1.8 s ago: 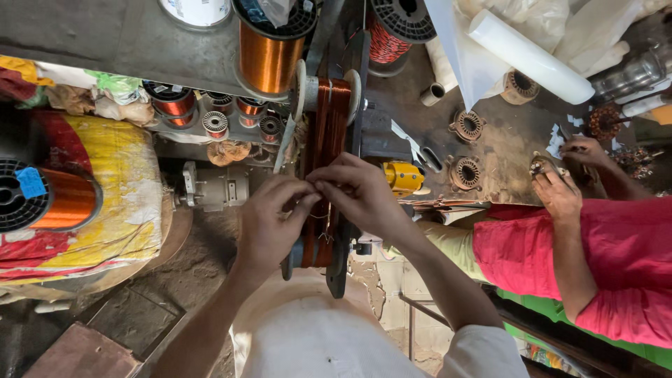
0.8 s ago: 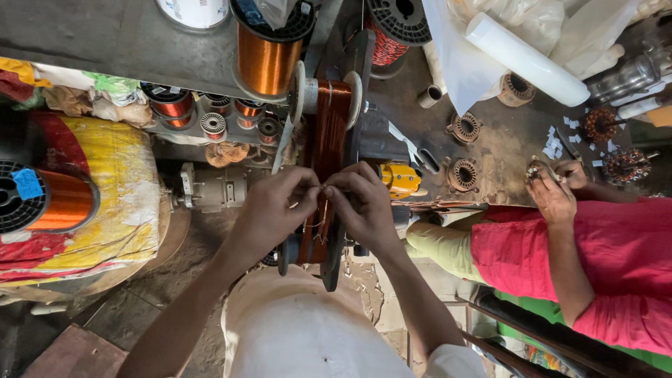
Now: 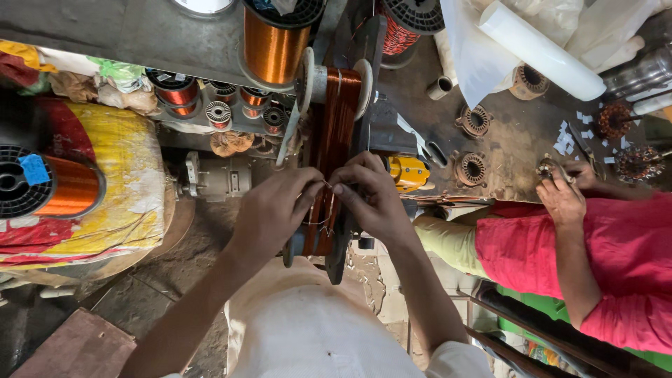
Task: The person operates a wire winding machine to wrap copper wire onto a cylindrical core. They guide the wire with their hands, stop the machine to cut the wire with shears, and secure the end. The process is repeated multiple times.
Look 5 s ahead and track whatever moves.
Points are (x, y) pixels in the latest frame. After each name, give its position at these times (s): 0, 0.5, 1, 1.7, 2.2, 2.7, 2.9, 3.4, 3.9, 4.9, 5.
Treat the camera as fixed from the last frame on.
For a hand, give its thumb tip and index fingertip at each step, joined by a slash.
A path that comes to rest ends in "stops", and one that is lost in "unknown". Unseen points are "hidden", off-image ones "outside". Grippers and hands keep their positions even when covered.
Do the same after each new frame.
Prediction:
black-handled shears: (422, 142) (422, 142) (422, 142) (422, 142) (411, 146) (469, 181) (412, 265) (297, 256) (290, 252) (422, 139) (417, 139)
white tying string: (328, 185) (327, 188) (315, 177) (336, 172) (320, 193) (314, 183) (319, 187) (315, 183) (310, 176) hidden hidden
left hand: (324, 189)/(318, 176) (325, 194)/(311, 183) (294, 192)/(285, 164) (312, 183)/(309, 174) (294, 220)/(291, 213) (287, 216)/(283, 207) (289, 216)/(283, 207) (284, 217)/(278, 211) (278, 202)/(272, 194) (430, 214)/(436, 199) (435, 226)/(442, 213)
right hand: (333, 189)/(334, 180) (333, 191)/(331, 182) (334, 187)/(333, 173) (370, 181)/(377, 171) (420, 171)/(422, 152) (460, 200)/(468, 188) (398, 311)/(383, 294) (309, 321)/(276, 297) (292, 336)/(278, 285) (427, 168)/(433, 146) (421, 170)/(428, 147)

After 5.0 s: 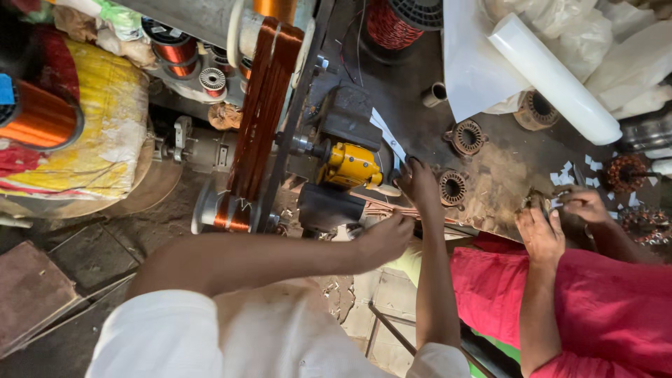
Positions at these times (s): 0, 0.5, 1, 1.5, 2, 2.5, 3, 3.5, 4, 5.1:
winding frame with copper coil: (259, 124) (259, 128) (268, 122) (271, 116) (257, 116) (216, 161) (241, 171) (253, 178) (248, 130) (283, 136)
black-handled shears: (396, 147) (384, 180) stops
left hand: (387, 244)/(399, 232) (215, 190)/(216, 181) (195, 216)/(209, 187) (182, 252)/(190, 245) (209, 229)/(162, 178) (218, 282)/(166, 240) (258, 224)/(175, 189) (269, 230)/(199, 205) (197, 253)/(185, 225) (289, 197)/(209, 168)
right hand: (397, 181)/(409, 158) (309, 266)/(301, 256) (243, 244)/(262, 216) (246, 243)/(261, 215) (233, 243)/(254, 214) (209, 267)/(258, 254) (171, 254)/(165, 185) (196, 258)/(193, 198) (272, 200)/(262, 159) (353, 157)/(255, 113)

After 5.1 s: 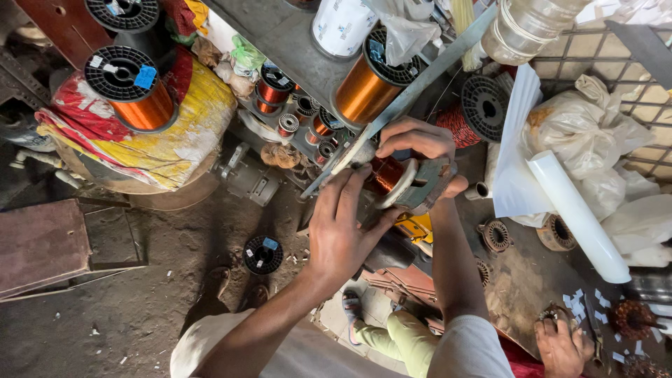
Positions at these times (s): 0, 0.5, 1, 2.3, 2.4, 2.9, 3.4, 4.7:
winding frame with copper coil: (386, 174) (383, 168) (373, 144) (382, 150) (382, 145) (379, 171) (372, 164) (373, 175)
yellow crank handle: (423, 246) (423, 246) hidden hidden hidden (428, 252) (428, 252) (465, 233)
left hand: (393, 211)/(363, 167) (393, 205)/(364, 160) (364, 174)/(349, 136) (302, 220)/(302, 226) (300, 216)/(301, 221) (285, 235)/(290, 237) (286, 237)/(287, 243) (282, 237)/(284, 240)
right hand: (470, 187)/(384, 150) (472, 176)/(388, 145) (472, 123)/(439, 114) (413, 193)/(407, 179) (424, 185)/(426, 171) (410, 270)/(422, 255) (425, 268)/(428, 271) (489, 218)/(484, 218)

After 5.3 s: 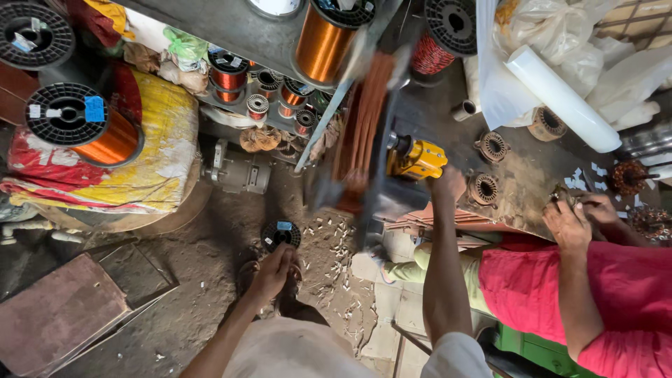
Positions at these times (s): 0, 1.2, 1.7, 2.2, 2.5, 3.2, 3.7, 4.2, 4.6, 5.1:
winding frame with copper coil: (363, 128) (366, 138) (366, 142) (368, 147) (361, 122) (370, 127) (358, 127) (381, 130) (370, 126) (381, 137)
yellow crank handle: (437, 171) (447, 161) (434, 194) (463, 157) (443, 157) (450, 193) (450, 148) (433, 184) (454, 197) (448, 155)
right hand: (430, 174)/(439, 171) (454, 156)/(454, 156) (441, 210)/(442, 211) (475, 139)/(480, 139) (442, 158)/(446, 153) (478, 185)/(474, 203) (455, 141)/(459, 138) (433, 206)/(431, 202) (480, 188)/(477, 199) (455, 152)/(455, 145)

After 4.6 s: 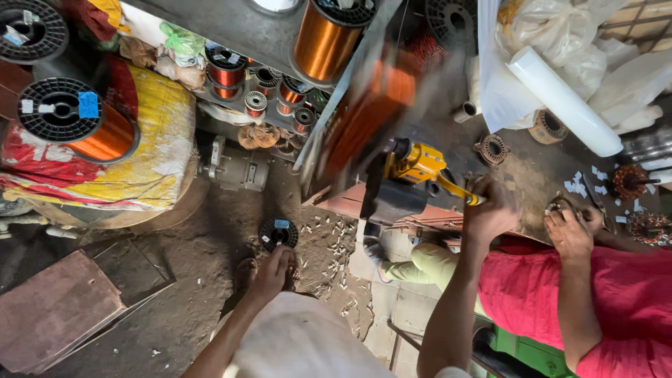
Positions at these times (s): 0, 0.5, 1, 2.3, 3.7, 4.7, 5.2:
winding frame with copper coil: (370, 116) (381, 127) (370, 131) (357, 120) (366, 102) (358, 109) (358, 111)
yellow crank handle: (456, 189) (449, 145) (436, 184) (432, 181) (438, 182) (440, 153) (447, 182)
right hand: (483, 180)/(479, 191) (457, 143)/(457, 135) (443, 194)/(443, 196) (440, 194)/(437, 192) (446, 196)/(446, 200) (440, 152)/(442, 153) (469, 182)/(465, 197)

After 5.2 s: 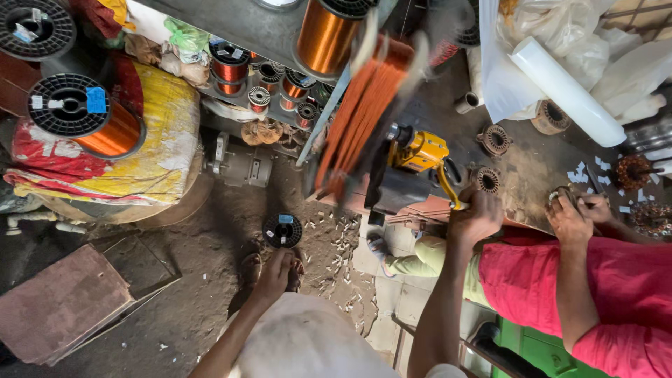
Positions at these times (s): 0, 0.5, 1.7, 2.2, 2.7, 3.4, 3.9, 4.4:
winding frame with copper coil: (361, 118) (370, 144) (361, 131) (369, 116) (378, 117) (371, 128) (357, 131) (352, 136)
yellow crank handle: (448, 187) (458, 153) (469, 158) (447, 170) (461, 190) (455, 145) (445, 179) (442, 183)
left hand: (289, 261)/(292, 258) (292, 262)/(294, 262) (291, 258)/(293, 259) (290, 268)/(292, 267) (293, 255)/(294, 257) (294, 247)/(295, 249) (294, 248)/(296, 249) (298, 245)/(300, 246)
right hand: (470, 187)/(467, 202) (473, 136)/(479, 137) (488, 139)/(489, 143) (446, 175)/(446, 178) (488, 187)/(485, 199) (464, 136)/(470, 131) (443, 168)/(448, 162) (432, 184)/(444, 182)

